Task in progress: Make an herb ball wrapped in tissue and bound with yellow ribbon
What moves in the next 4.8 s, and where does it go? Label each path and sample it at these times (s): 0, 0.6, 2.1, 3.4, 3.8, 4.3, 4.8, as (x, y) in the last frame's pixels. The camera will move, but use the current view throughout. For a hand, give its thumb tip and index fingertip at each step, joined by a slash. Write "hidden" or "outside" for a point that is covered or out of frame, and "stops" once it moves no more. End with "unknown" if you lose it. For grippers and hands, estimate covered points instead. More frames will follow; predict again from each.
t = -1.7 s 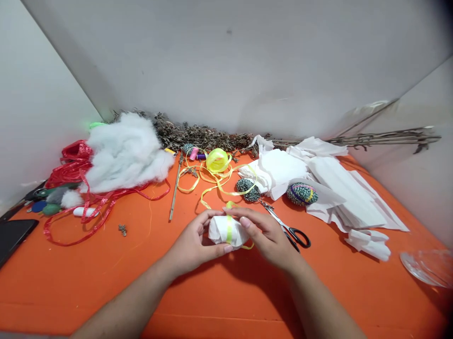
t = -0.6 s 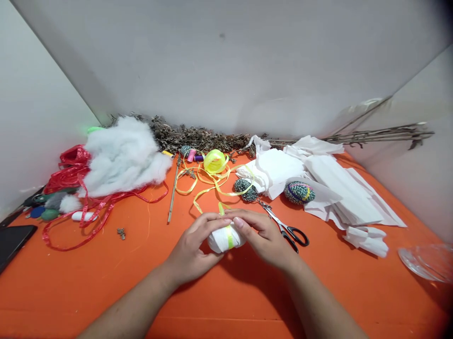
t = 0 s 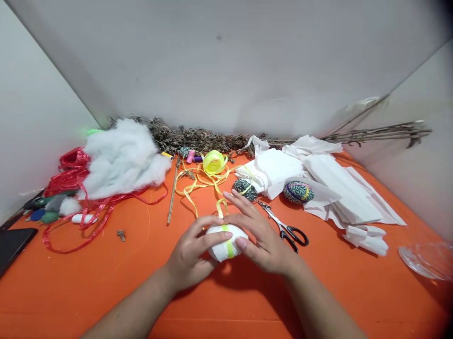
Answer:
white tissue-wrapped herb ball: (226, 243) (211, 215) (212, 220) (226, 247) (224, 244) (226, 247) (226, 240)
yellow ribbon: (220, 207) (211, 276) (207, 254) (217, 221) stops
left hand: (218, 249)/(231, 236) (213, 221)/(205, 202) (216, 224)/(209, 207) (227, 252)/(232, 231) (227, 250)/(229, 230) (234, 260)/(227, 234) (234, 257)/(228, 230)
right hand: (231, 243)/(217, 223) (217, 234)/(210, 213) (230, 242)/(217, 243) (225, 236)/(226, 234) (223, 235)/(226, 233) (225, 233)/(229, 234) (227, 229)/(230, 229)

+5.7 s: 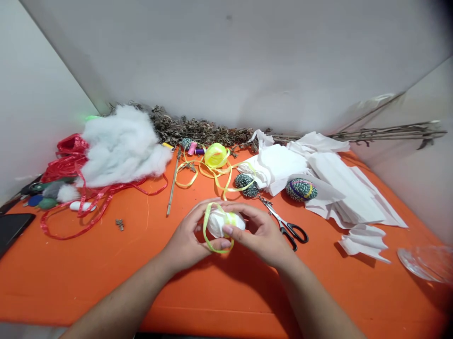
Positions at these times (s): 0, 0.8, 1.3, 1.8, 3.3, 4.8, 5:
white tissue-wrapped herb ball: (225, 223) (215, 217) (216, 221) (215, 222) (219, 230) (225, 235) (226, 236)
yellow ribbon: (209, 212) (208, 253) (242, 180) (237, 228) (227, 205) (238, 206) (238, 204)
left hand: (229, 243)/(221, 203) (223, 233)/(216, 207) (223, 236)/(217, 211) (225, 238)/(219, 213) (228, 247)/(225, 221) (232, 256)/(231, 221) (232, 257)/(230, 214)
right hand: (225, 229)/(221, 212) (215, 259)/(221, 195) (261, 194)/(262, 182) (242, 223)/(237, 220) (219, 227)/(217, 214) (229, 220)/(229, 220) (229, 223)/(229, 219)

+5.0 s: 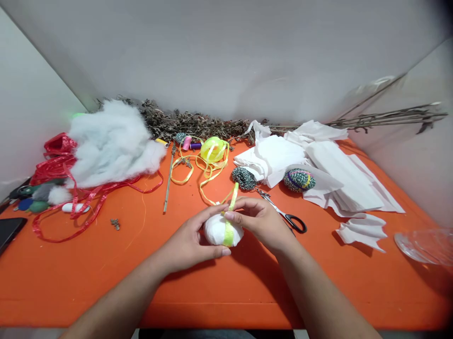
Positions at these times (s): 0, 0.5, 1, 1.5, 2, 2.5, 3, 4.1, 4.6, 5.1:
left hand: (230, 251)/(227, 209) (231, 252)/(226, 211) (230, 240)/(224, 217) (230, 245)/(226, 213) (230, 245)/(226, 213) (228, 234)/(223, 215) (228, 236)/(225, 217) (224, 238)/(219, 211) (225, 244)/(223, 207) (227, 247)/(222, 211)
right hand: (225, 218)/(226, 214) (223, 218)/(227, 218) (224, 220)/(226, 220) (229, 210)/(231, 209) (228, 212)/(231, 210) (224, 217)/(227, 215) (228, 217)/(231, 215) (224, 221)/(226, 215) (224, 228)/(224, 224) (231, 218)/(235, 218)

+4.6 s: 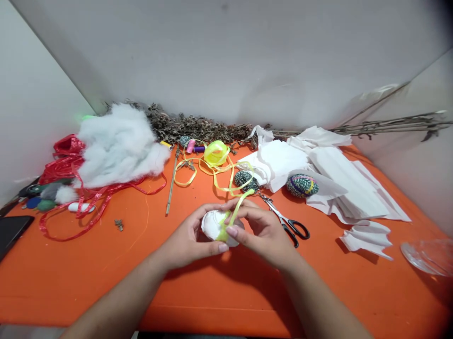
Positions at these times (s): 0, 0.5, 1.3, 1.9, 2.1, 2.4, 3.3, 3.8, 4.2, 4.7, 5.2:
white tissue-wrapped herb ball: (222, 227) (224, 231) (216, 219) (218, 223) (219, 223) (221, 227) (226, 241) (225, 243) (226, 245) (227, 245) (232, 247)
yellow ribbon: (238, 204) (245, 203) (238, 202) (245, 205) (247, 202) (248, 204) (246, 208) (254, 209) (254, 210) (252, 208) (245, 204)
left hand: (228, 248)/(226, 211) (230, 251)/(225, 215) (228, 230)/(219, 207) (229, 238)/(221, 211) (229, 238)/(221, 211) (229, 243)/(223, 215) (231, 265)/(236, 237) (230, 266)/(234, 241) (228, 267)/(232, 241) (231, 269)/(233, 222) (235, 270)/(237, 233)
right hand: (228, 231)/(227, 227) (234, 221)/(238, 222) (221, 230)/(223, 224) (227, 223)/(233, 222) (232, 215)/(233, 216) (243, 206)/(245, 206) (248, 200)/(246, 202) (253, 196)/(259, 208) (253, 195)/(257, 202) (252, 195)/(254, 201) (247, 196)/(245, 206)

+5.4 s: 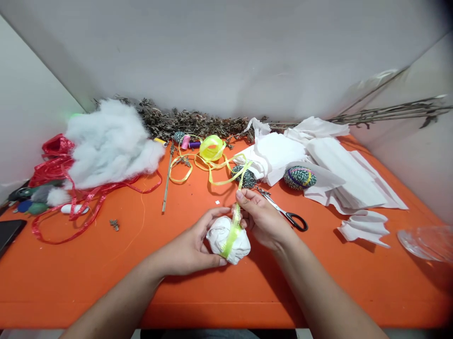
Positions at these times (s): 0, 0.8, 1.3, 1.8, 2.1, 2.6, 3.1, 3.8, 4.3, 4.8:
white tissue-wrapped herb ball: (229, 240) (226, 240) (227, 236) (223, 236) stops
yellow ribbon: (239, 199) (236, 200) (235, 200) (228, 202) (227, 202) (228, 200) (234, 199) (235, 200) (231, 200) (224, 202)
left hand: (231, 264)/(231, 215) (233, 245)/(232, 222) (232, 245)/(230, 225) (229, 235)/(228, 226) (226, 229)/(224, 222) (226, 232)/(226, 225) (227, 234)/(227, 226) (231, 247)/(226, 219) (227, 231)/(224, 223) (230, 241)/(227, 214)
right hand: (237, 191)/(239, 201) (232, 195)/(237, 200) (228, 204)/(234, 206) (221, 216)/(226, 209) (223, 218)/(225, 216) (228, 208)/(228, 206) (231, 205)/(235, 201) (230, 204)/(234, 205) (223, 207)/(227, 208) (220, 212)/(223, 212)

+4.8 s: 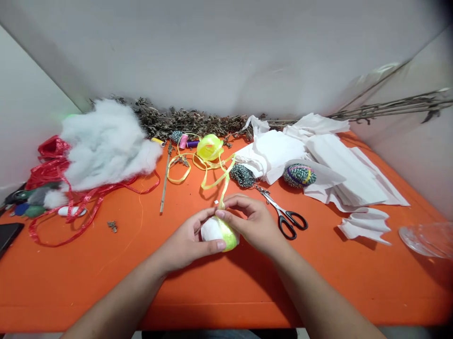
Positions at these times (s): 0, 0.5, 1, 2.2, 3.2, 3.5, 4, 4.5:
white tissue-wrapped herb ball: (220, 234) (218, 230) (218, 227) (218, 234) (220, 238) (220, 236) (220, 235) (214, 215)
yellow ribbon: (222, 202) (222, 201) (217, 202) (224, 202) (228, 201) (229, 202) (227, 201) (231, 197)
left hand: (228, 241)/(225, 214) (230, 249)/(219, 206) (230, 242)/(219, 207) (226, 232)/(229, 221) (227, 232)/(229, 230) (229, 237)/(227, 227) (230, 240)/(221, 225) (223, 227)/(214, 199)

